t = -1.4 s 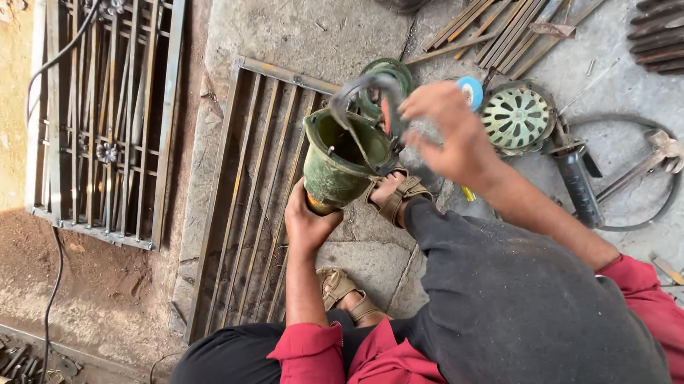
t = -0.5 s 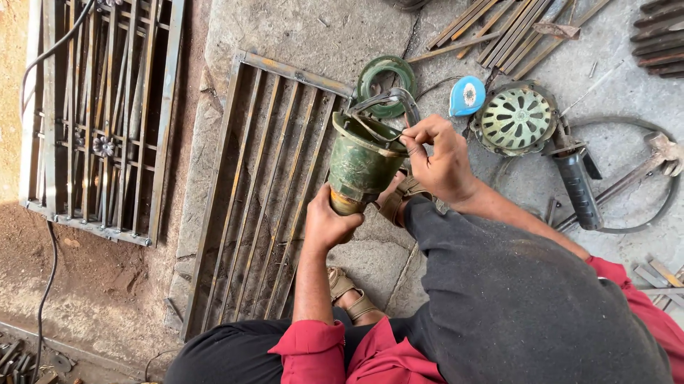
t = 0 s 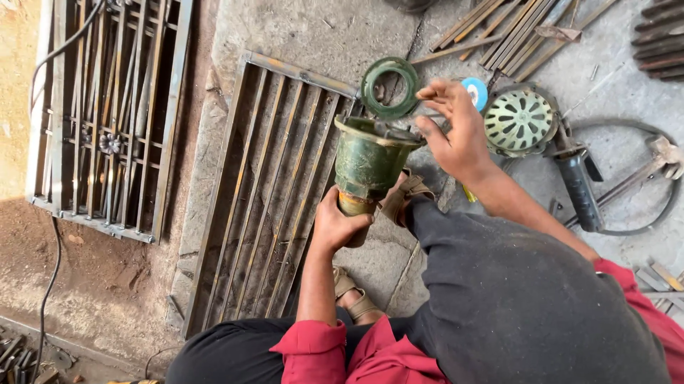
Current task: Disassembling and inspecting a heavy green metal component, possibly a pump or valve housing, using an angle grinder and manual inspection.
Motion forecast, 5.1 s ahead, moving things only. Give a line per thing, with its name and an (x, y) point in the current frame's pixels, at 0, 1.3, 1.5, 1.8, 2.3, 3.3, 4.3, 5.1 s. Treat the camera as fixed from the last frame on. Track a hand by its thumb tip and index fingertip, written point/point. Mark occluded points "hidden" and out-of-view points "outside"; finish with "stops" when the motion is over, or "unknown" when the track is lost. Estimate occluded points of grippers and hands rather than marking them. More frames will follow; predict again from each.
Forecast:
green metal valve housing: (369, 167) (343, 171) (332, 171) (328, 153) (382, 185) (351, 167) (301, 154) (296, 157)
black rubber flap with green disc: (393, 132) (432, 69) (408, 100) (395, 101) stops
rusty metal rod: (456, 49) (456, 49) (456, 49) (456, 49) (456, 49) (453, 57) (355, 164) (358, 161)
left hand: (368, 215)/(352, 189) (352, 219)/(342, 196) (346, 213)/(335, 190) (353, 205)/(337, 179) (378, 206)/(360, 175) (382, 209)/(342, 176) (329, 181)/(274, 170) (325, 182)/(266, 172)
right hand: (417, 121)/(430, 86) (474, 63)/(515, 23) (455, 107)/(478, 74) (400, 183)/(399, 154) (409, 217)/(397, 198) (446, 62)/(453, 38) (421, 176)/(402, 166) (422, 171)/(402, 151)

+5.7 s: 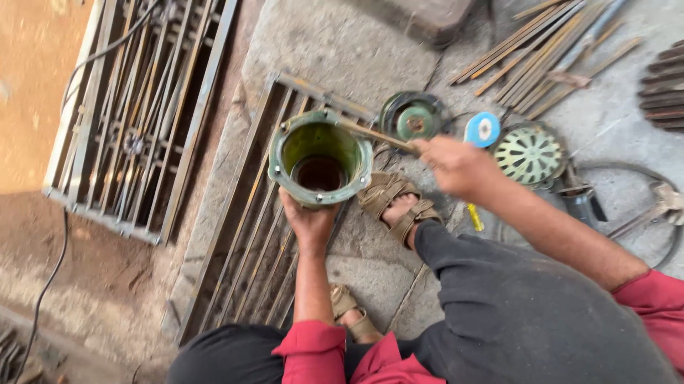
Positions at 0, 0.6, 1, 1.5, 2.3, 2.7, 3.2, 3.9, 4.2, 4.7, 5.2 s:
green metal valve housing: (320, 160) (340, 157) (343, 157) (350, 163) (366, 167) (360, 166) (370, 171) (357, 158) (358, 152) (358, 164) (360, 172)
rusty metal rod: (379, 137) (368, 103) (398, 89) (393, 79) (424, 122) (378, 119) (373, 155) (421, 133) (439, 126) (451, 82) (387, 122)
left hand: (345, 187)/(299, 168) (355, 189)/(316, 164) (358, 193)/(321, 163) (361, 198)/(327, 163) (368, 204)/(329, 162) (367, 204)/(330, 162) (371, 203)/(335, 160) (359, 193)/(324, 159) (358, 197)/(321, 161) (364, 199)/(323, 163) (362, 220)/(339, 169)
right hand: (449, 142)/(436, 124) (449, 109)/(433, 87) (437, 122)/(418, 119) (444, 119)/(433, 108) (449, 131)/(440, 127) (444, 141)/(427, 118) (435, 150)/(416, 130) (461, 177)/(440, 157) (459, 182)/(432, 161) (467, 140)/(457, 108) (464, 126)/(437, 95)

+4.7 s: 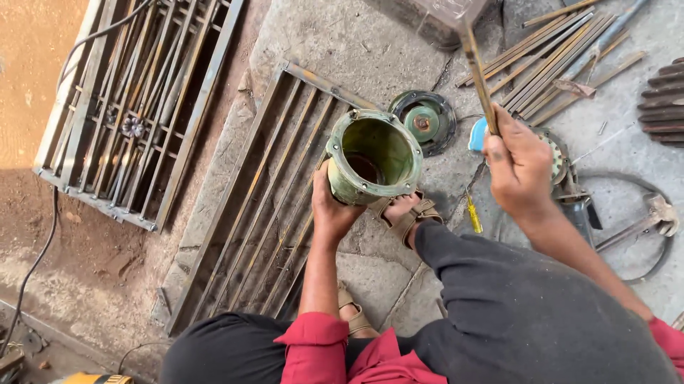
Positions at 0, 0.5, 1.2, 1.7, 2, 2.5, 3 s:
green metal valve housing: (371, 158) (372, 166) (391, 180) (410, 203) (417, 199) (423, 203) (431, 200)
rusty metal rod: (480, 80) (409, 117) (564, 83) (464, 123) (464, 126) (460, 153) (594, 140)
left hand: (374, 194)/(336, 155) (371, 214)/(351, 161) (371, 232)/(368, 182) (388, 255)/(389, 196) (397, 259)/(397, 206) (399, 255)/(400, 203) (401, 257)/(402, 200)
right hand: (486, 141)/(479, 108) (483, 127)/(460, 94) (516, 126)/(505, 120) (533, 145)/(505, 114) (544, 156)/(518, 126) (522, 179)/(499, 154) (560, 163)/(549, 129)

